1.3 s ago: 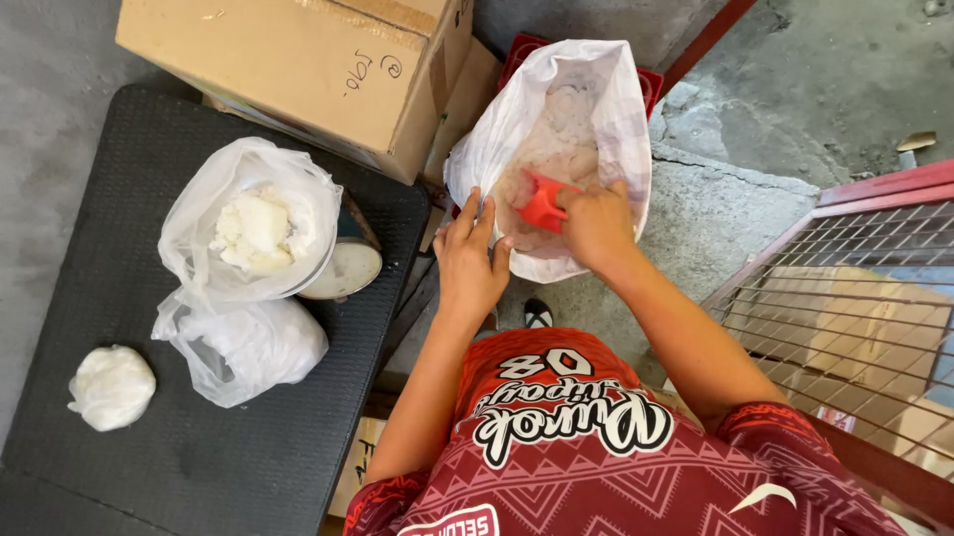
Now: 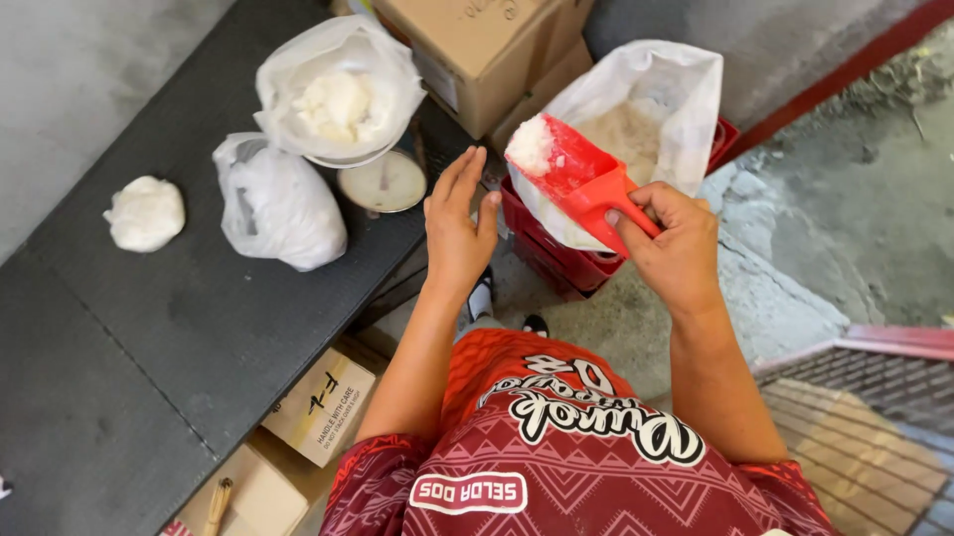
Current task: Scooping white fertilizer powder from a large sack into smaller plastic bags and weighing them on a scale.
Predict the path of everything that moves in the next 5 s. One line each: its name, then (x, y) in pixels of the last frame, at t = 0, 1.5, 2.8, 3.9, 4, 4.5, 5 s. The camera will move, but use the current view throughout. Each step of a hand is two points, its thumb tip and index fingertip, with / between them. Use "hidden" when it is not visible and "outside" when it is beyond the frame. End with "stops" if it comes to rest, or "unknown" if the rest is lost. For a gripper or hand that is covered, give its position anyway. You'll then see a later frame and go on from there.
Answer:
red plastic scoop: (578, 176) (336, 102) (394, 79) (696, 134) (705, 135) (671, 162) (646, 198)
left hand: (493, 195)/(480, 150) (383, 183)/(369, 151) (382, 197)/(366, 145) (556, 208)/(551, 161) (558, 207)/(553, 161) (571, 211)/(564, 164) (591, 196)/(574, 155)
right hand: (616, 211)/(628, 210) (363, 90)/(360, 92) (429, 103)/(437, 99) (714, 167)/(727, 166) (724, 166)/(737, 170) (689, 195)/(708, 174) (655, 217)/(665, 193)

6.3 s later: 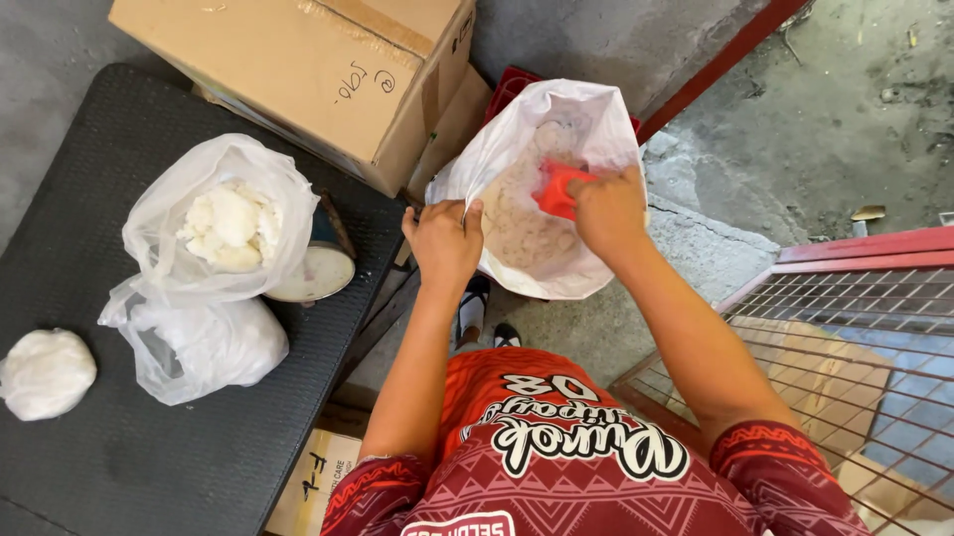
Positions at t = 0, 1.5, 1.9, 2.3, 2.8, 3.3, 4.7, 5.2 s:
red plastic scoop: (562, 189) (550, 216) (523, 208) (540, 255) (525, 246) (568, 237) (563, 209) (549, 211)
left hand: (478, 203)/(471, 215) (490, 234)/(496, 197) (489, 235)/(492, 194) (490, 240)/(493, 197) stops
right hand: (582, 202)/(575, 200) (577, 231)/(574, 216) (546, 227)/(546, 213) (550, 258)/(557, 246) (540, 246)/(547, 236) (589, 239)/(592, 227) (584, 225)/(582, 217) (565, 232)/(569, 223)

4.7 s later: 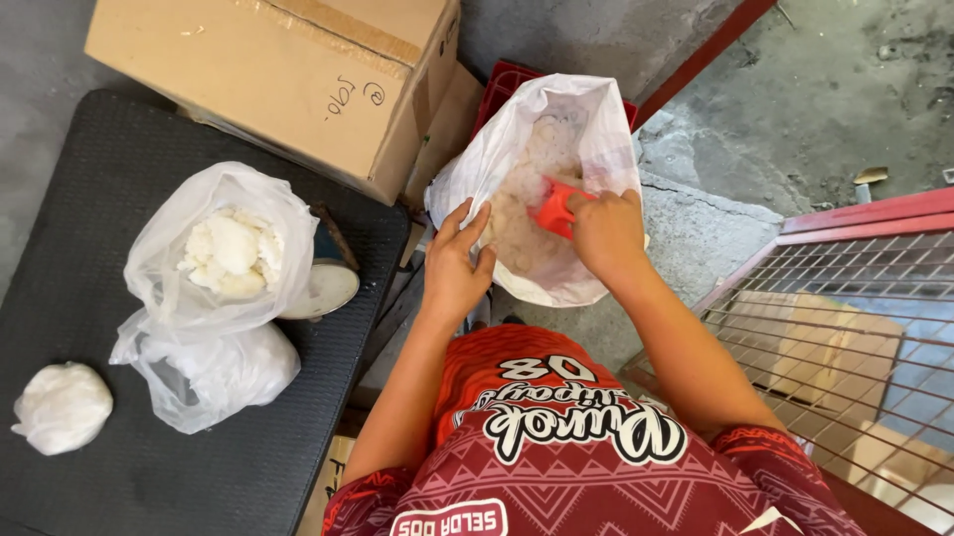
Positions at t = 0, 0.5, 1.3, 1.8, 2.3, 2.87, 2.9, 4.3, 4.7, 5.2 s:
red plastic scoop: (558, 207) (543, 210) (556, 227) (515, 239) (370, 252) (184, 242) (176, 239) (151, 221) (128, 216) (314, 193)
left hand: (490, 251)/(487, 207) (487, 251)/(486, 205) (473, 241)/(457, 197) (435, 288)/(396, 249) (240, 333)/(176, 314) (97, 293)/(63, 266) (102, 286)/(78, 257) (156, 255)/(100, 207) (90, 302)/(20, 281) (260, 302)/(225, 279)
right hand: (580, 221)/(578, 214) (562, 230)/(565, 220) (590, 253)/(601, 237) (555, 260)/(567, 249) (419, 267)/(427, 254) (228, 248)/(232, 225) (219, 243)/(222, 218) (171, 208)/(183, 203) (177, 222)/(180, 214) (359, 209)/(369, 211)

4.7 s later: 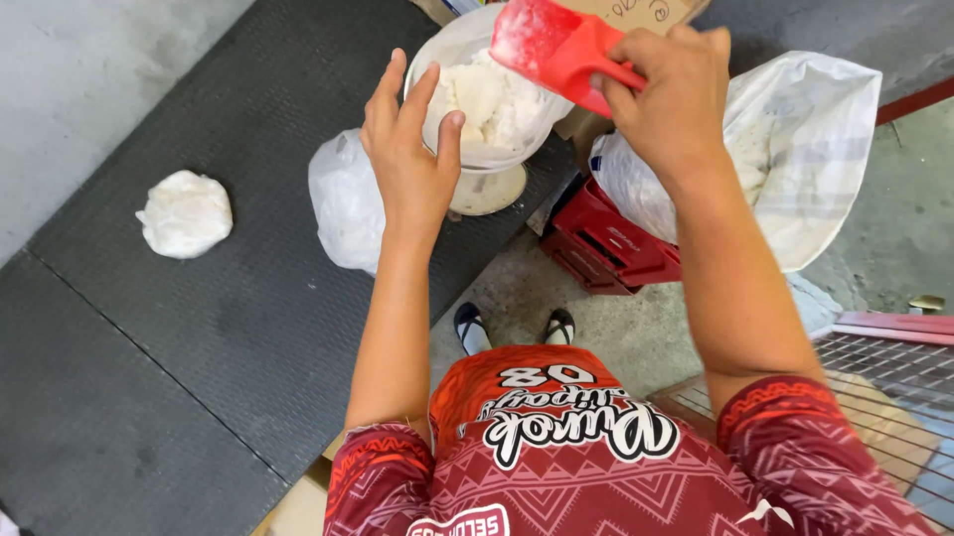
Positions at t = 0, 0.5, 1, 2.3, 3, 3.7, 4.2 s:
red plastic scoop: (563, 54) (704, 107) (881, 158) (784, 193) (786, 191) (778, 218) (778, 208)
left hand: (456, 117)/(434, 69) (625, 177)/(635, 140) (790, 202)/(811, 171) (765, 207)/(776, 169) (760, 188)/(778, 162) (764, 189)/(776, 160) (774, 192)/(787, 158)
right hand: (596, 77)/(618, 70) (733, 137)/(743, 142) (907, 190)/(917, 200) (789, 214)/(803, 210) (795, 214)/(807, 202) (797, 233)/(795, 225) (800, 230)/(801, 213)

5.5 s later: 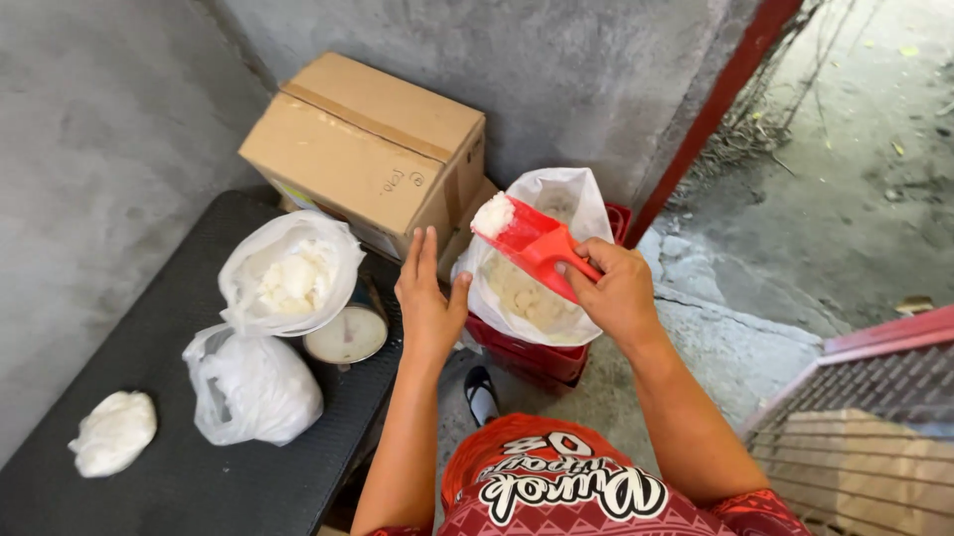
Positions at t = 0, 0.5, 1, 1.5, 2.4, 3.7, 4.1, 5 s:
red plastic scoop: (535, 244) (454, 273) (322, 283) (250, 287) (250, 262) (440, 219) (550, 210) (562, 261)
left hand: (466, 275)/(428, 230) (412, 307)/(363, 271) (276, 336)/(215, 308) (258, 334)/(237, 308) (229, 335)/(199, 305) (486, 337)/(477, 293) (511, 304)/(503, 265) (528, 301)/(522, 266)
right hand: (564, 265)/(577, 259) (488, 290)/(498, 281) (355, 292)/(368, 283) (273, 293)/(272, 281) (273, 265)/(272, 255) (476, 238)/(489, 241) (584, 235)/(594, 236) (585, 273)/(581, 263)

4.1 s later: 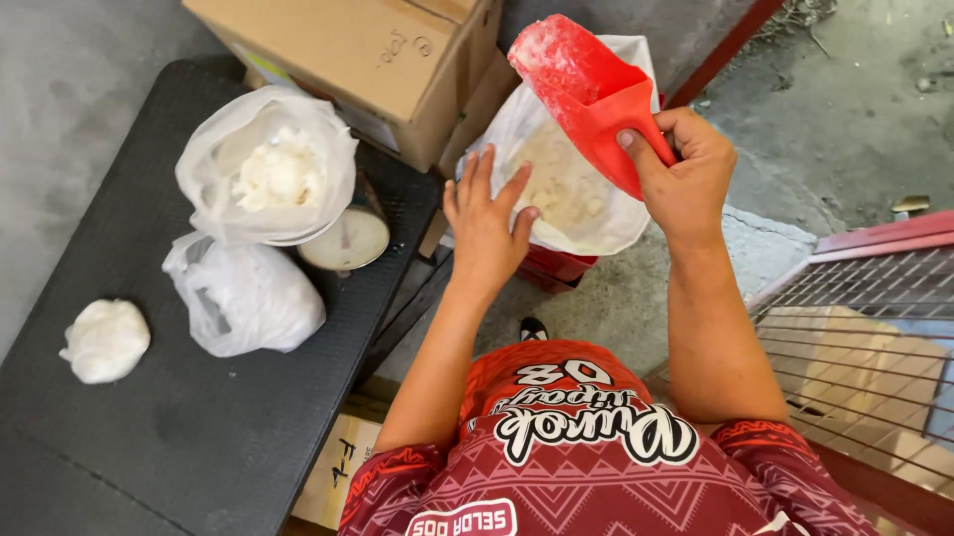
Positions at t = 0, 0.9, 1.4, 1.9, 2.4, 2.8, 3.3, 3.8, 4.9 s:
red plastic scoop: (589, 100) (585, 165) (563, 158) (569, 170) (581, 178) (583, 182) (630, 166) (480, 157) (227, 158)
left hand: (533, 213)/(527, 167) (548, 209)/(544, 169) (550, 209)/(544, 169) (552, 211)/(543, 167) (551, 213)/(541, 168) (552, 213)/(539, 169) (523, 188)/(496, 134) (401, 195)/(360, 140) (291, 240)/(293, 200)
right hand: (627, 131)/(639, 134) (610, 179)/(606, 168) (586, 175)/(581, 168) (591, 187)/(592, 173) (603, 190)/(596, 178) (600, 194)/(605, 186) (657, 191)/(676, 179) (519, 189)/(536, 176) (255, 160)/(263, 158)

